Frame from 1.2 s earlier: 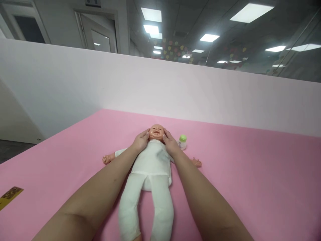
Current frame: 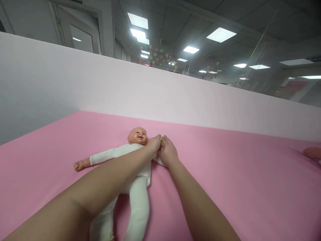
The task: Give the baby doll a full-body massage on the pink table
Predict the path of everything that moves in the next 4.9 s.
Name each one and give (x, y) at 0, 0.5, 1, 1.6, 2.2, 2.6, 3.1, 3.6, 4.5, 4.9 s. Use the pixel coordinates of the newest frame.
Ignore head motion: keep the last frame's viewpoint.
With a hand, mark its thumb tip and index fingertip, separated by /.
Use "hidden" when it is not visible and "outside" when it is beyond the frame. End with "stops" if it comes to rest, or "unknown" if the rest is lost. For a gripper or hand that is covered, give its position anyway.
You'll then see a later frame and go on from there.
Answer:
left hand: (161, 135)/(162, 140) (150, 133)/(155, 139) (117, 140)/(134, 144) (115, 141)/(135, 145) (117, 142)/(136, 146) (110, 138)/(128, 140) (114, 140)/(132, 143) (121, 143)/(128, 146) (128, 195)/(144, 176) (138, 170)/(145, 156)
right hand: (163, 147)/(162, 137) (163, 146)/(163, 138) (106, 177)/(117, 152) (103, 187)/(116, 153) (96, 193)/(116, 155) (83, 212)/(111, 162) (106, 189)/(116, 156) (124, 190)/(119, 192) (142, 157)/(142, 151) (143, 159)/(141, 151)

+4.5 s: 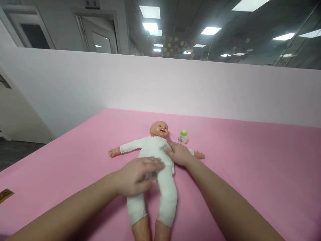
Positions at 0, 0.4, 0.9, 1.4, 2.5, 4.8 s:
left hand: (156, 180)/(169, 165) (162, 159)/(167, 147) (150, 145)/(153, 138) (150, 145)/(152, 139) (158, 170)/(166, 166) (167, 213)/(183, 188)
right hand: (164, 149)/(163, 143) (165, 150)/(162, 143) (166, 150)/(164, 140) (151, 164)/(147, 154) (163, 148)/(162, 140) (166, 145)/(167, 144)

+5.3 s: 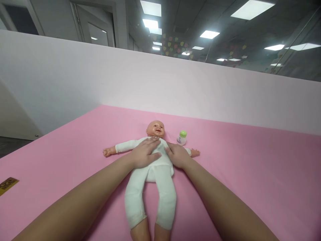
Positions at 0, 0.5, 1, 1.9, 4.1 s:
left hand: (161, 154)/(162, 142) (151, 145)/(151, 138) (151, 146)/(152, 138) (113, 149)/(113, 141) (115, 145)/(112, 142)
right hand: (165, 147)/(163, 144) (167, 148)/(165, 146) (155, 162)/(149, 153) (190, 162)/(189, 156) (198, 153)/(196, 150)

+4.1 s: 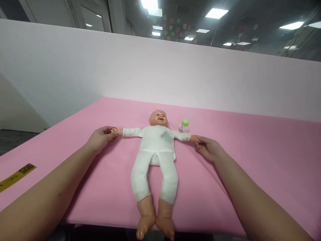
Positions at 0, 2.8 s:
right hand: (198, 139)/(196, 137) (194, 144)/(196, 144)

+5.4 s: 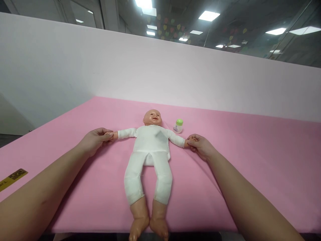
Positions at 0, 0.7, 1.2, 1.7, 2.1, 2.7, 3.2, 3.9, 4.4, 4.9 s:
right hand: (187, 141)/(190, 141) (191, 134)/(191, 134) (184, 132)/(185, 133) unknown

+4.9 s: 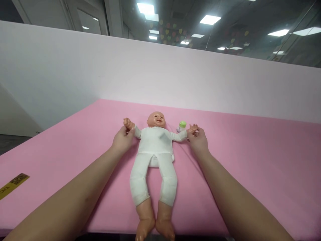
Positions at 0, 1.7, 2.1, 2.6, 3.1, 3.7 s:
left hand: (134, 128)/(133, 129) (129, 127)/(130, 129) (146, 139)/(147, 131) (145, 136)/(146, 128) (125, 130)/(124, 128) (141, 131)/(139, 125)
right hand: (188, 132)/(194, 127) (190, 134)/(195, 130) (171, 144)/(167, 139) (174, 138)/(175, 130) unknown

